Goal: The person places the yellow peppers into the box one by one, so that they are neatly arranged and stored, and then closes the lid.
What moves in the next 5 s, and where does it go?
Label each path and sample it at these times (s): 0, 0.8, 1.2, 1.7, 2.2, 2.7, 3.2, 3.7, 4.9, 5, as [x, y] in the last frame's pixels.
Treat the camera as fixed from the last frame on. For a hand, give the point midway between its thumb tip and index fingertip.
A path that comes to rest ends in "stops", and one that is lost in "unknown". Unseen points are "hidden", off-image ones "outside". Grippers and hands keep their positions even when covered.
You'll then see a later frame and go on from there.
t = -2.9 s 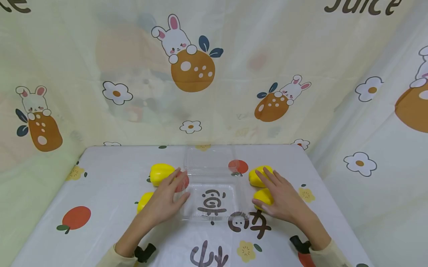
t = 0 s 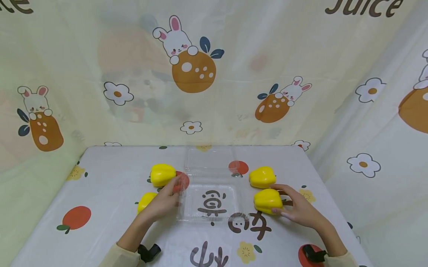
yellow bell pepper: [268, 201] [268, 201] [268, 200] [267, 198] [266, 195] [262, 195] [257, 194] [250, 195] [239, 198] [238, 198]
right hand: [275, 195] [275, 197] [275, 196] [274, 193] [274, 191] [271, 191] [265, 191] [258, 191] [248, 195] [246, 194]

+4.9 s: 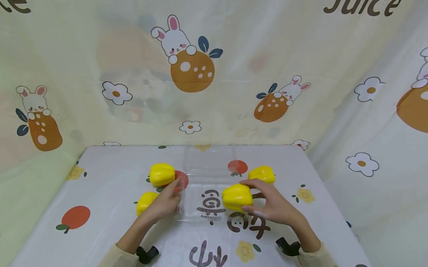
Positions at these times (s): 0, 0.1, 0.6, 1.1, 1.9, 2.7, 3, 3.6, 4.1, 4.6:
yellow bell pepper: [237, 197] [237, 198] [234, 198] [233, 199] [227, 203] stops
right hand: [246, 194] [245, 194] [243, 195] [241, 195] [235, 199] [233, 201] [232, 200] [232, 201] [232, 201] [240, 190]

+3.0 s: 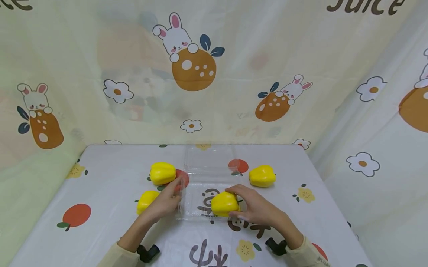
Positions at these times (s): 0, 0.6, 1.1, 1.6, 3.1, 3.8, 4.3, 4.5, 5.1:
right hand: [233, 200] [233, 200] [233, 200] [241, 189] [266, 170] [268, 171] [268, 171] [268, 170] [267, 164]

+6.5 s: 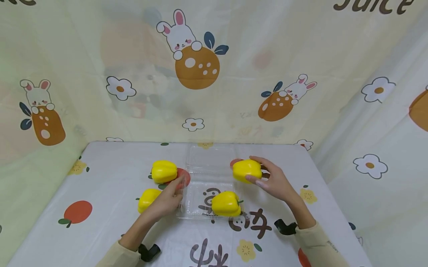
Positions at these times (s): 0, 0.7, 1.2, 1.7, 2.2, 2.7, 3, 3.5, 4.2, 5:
yellow bell pepper: [247, 171] [237, 175] [233, 177] [230, 177] [228, 179] stops
right hand: [254, 167] [242, 171] [238, 171] [237, 173] [234, 174] stops

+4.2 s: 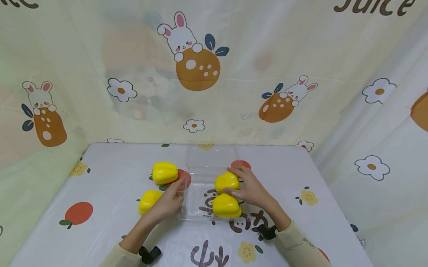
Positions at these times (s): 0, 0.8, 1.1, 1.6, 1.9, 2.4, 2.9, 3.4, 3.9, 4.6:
right hand: [232, 178] [233, 176] [235, 176] [235, 177] [235, 178] [235, 178] [235, 178] [235, 178] [239, 176] [246, 182]

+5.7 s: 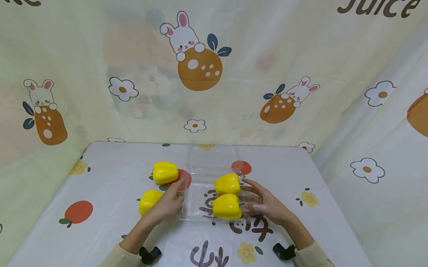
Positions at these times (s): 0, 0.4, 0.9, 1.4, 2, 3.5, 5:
left hand: [194, 185] [194, 185] [193, 184] [191, 180] [186, 181] [164, 194] [161, 192]

